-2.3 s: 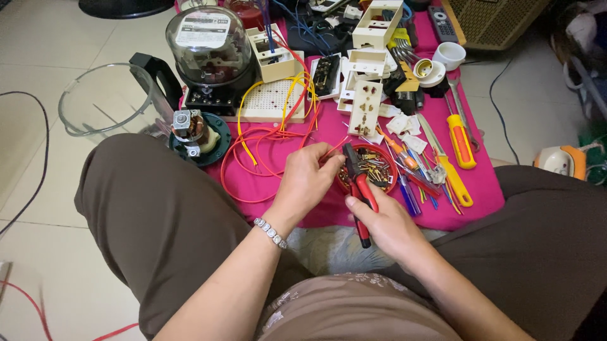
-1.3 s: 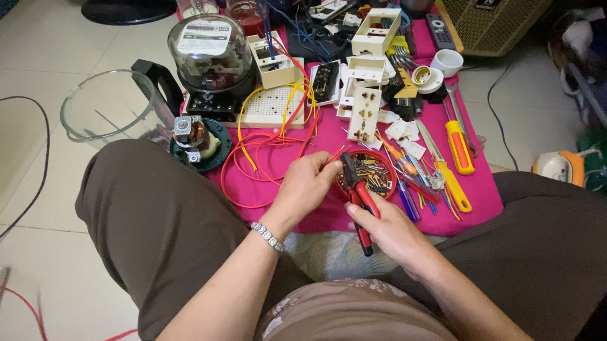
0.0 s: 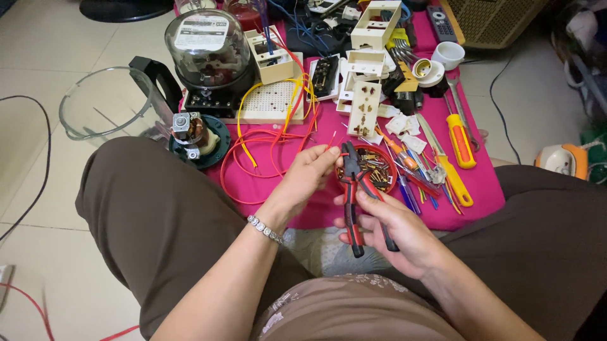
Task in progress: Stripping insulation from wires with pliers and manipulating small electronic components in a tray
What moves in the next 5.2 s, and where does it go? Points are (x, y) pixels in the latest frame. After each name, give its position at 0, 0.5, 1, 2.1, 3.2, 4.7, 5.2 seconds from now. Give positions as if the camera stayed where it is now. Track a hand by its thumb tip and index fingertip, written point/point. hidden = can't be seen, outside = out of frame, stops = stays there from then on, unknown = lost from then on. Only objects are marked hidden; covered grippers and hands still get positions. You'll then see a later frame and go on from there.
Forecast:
red and black pliers: (358, 189) (379, 184) (410, 171) (406, 170) (381, 166) stops
red wires: (277, 152) (278, 152) (277, 152) (275, 153) (269, 159) (268, 156) (265, 155)
left hand: (337, 148)/(341, 163) (333, 146)/(343, 154) (332, 151)/(340, 156) (324, 183)/(315, 170) (339, 185)/(338, 186) (342, 186)/(343, 181) (331, 175)/(336, 176)
right hand: (362, 193)/(343, 192) (382, 184)/(364, 187) (396, 191)/(410, 173) (395, 183)/(399, 174) (349, 174)/(335, 164) (357, 182)/(353, 188) (354, 182)/(351, 163)

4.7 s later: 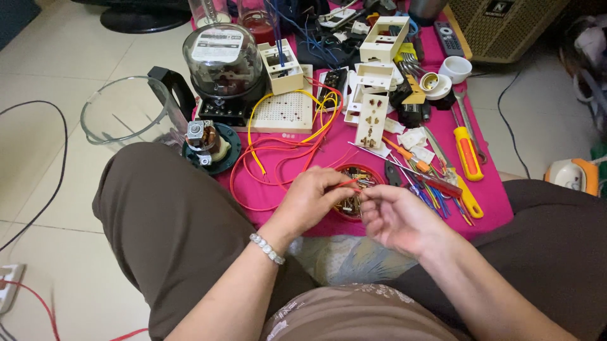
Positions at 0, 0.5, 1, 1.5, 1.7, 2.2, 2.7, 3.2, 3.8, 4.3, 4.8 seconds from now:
left hand: (353, 194)/(354, 189) (343, 183)/(347, 184) (346, 185)/(352, 182) (343, 180)/(348, 181) (344, 183)/(349, 182) (343, 180)/(347, 179) (343, 182)/(347, 180) stops
right hand: (368, 191)/(364, 197) (366, 191)/(363, 172) (366, 181)/(362, 186) (365, 185)/(361, 172) (363, 180)/(359, 179) (364, 176)/(356, 185) (361, 180)/(359, 178) (363, 186)/(361, 191) (363, 183)/(357, 187) (356, 188)/(359, 182) (362, 183)/(359, 188)

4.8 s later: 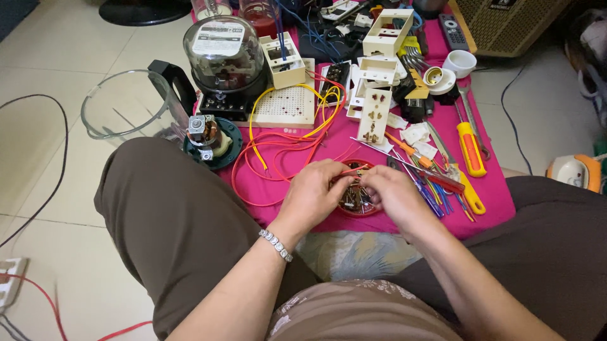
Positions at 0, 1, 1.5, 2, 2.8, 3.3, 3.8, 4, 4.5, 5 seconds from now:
right hand: (366, 179)/(362, 185) (363, 180)/(360, 176) (361, 175)/(359, 183) (361, 180)/(361, 176) (380, 171)/(373, 165) (368, 182)/(365, 173) (364, 181)/(360, 185) (362, 180)/(359, 183) (365, 176)/(363, 188) (362, 180)/(366, 173)

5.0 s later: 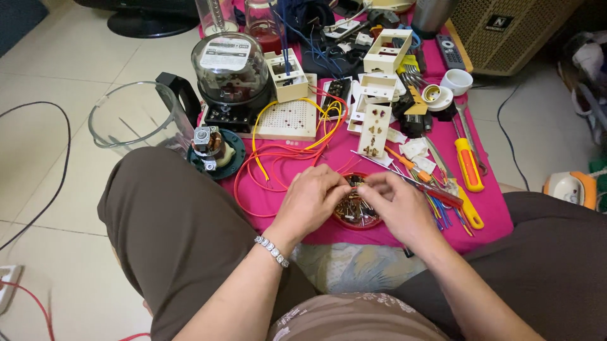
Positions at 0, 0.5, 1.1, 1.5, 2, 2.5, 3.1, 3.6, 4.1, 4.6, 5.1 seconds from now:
left hand: (346, 189)/(344, 192) (348, 192)/(347, 193) (347, 188)/(344, 190) (349, 194)/(347, 193) (346, 186)/(346, 184) (348, 193)/(350, 191) (346, 189)/(348, 190) (346, 187)/(347, 188) (347, 188)/(348, 190) (334, 180)/(336, 176) (339, 191)/(342, 180)
right hand: (362, 193)/(367, 185) (368, 193)/(365, 194) (361, 194)/(363, 186) (367, 194)/(365, 198) (382, 182)/(374, 192) (367, 190)/(363, 197) (364, 199)/(363, 190) (367, 203)/(366, 186) (367, 193)/(363, 189) (384, 205)/(384, 198) (369, 200)/(370, 200)

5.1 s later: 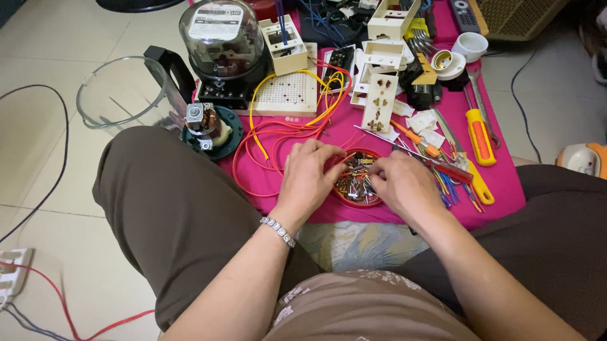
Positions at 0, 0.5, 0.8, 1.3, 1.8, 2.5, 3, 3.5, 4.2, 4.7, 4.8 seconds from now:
long red-handled screwdriver: (425, 158) (425, 158) (425, 158) (425, 158) (425, 158) (425, 158) (448, 160) (503, 174) (426, 195) (427, 184) (423, 179)
white socket faceplate: (379, 102) (379, 102) (379, 102) (379, 102) (376, 104) (402, 112) stops
left hand: (341, 168)/(344, 156) (346, 162)/(348, 154) (346, 151)/(348, 146) (338, 148)/(344, 146) (321, 144)/(325, 135) (316, 135)/(315, 128) (308, 136)/(310, 128) (302, 134)/(308, 125) (305, 131)/(307, 122) stops
right hand: (372, 177)/(373, 177) (365, 181)/(369, 178) (369, 166)/(371, 158) (365, 138)/(363, 124) (371, 130)/(371, 105) (421, 121)/(426, 101) (437, 165)/(436, 157) (449, 175)/(439, 164) (396, 199)/(385, 182) (394, 192)/(374, 181) (388, 194)/(372, 179)

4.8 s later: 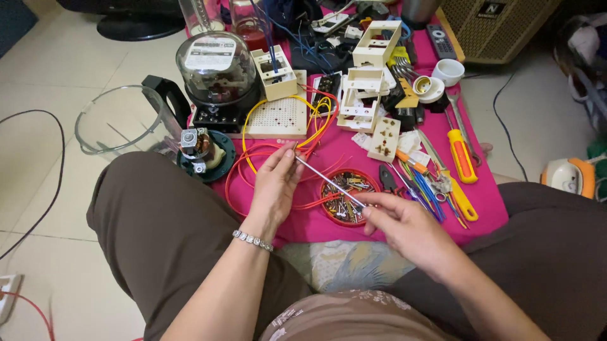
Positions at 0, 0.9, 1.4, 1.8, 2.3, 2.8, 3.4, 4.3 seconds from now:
long red-handled screwdriver: (360, 204) (347, 212) (345, 215) (343, 215) (340, 217) (343, 213) (347, 208) (357, 198)
left hand: (287, 153)/(292, 143) (300, 157)/(302, 151) (303, 161)/(306, 154) (305, 162)/(308, 155) (307, 163)/(309, 155) (311, 164)/(313, 157) (317, 167)/(317, 156) (329, 174)/(329, 163)
right hand: (368, 214)/(354, 199) (362, 217)/(356, 226) (363, 223)/(358, 217) (356, 216)/(354, 222) (357, 218)/(354, 211) (357, 214)/(356, 206) (360, 213)/(360, 210) (353, 183)/(349, 173)

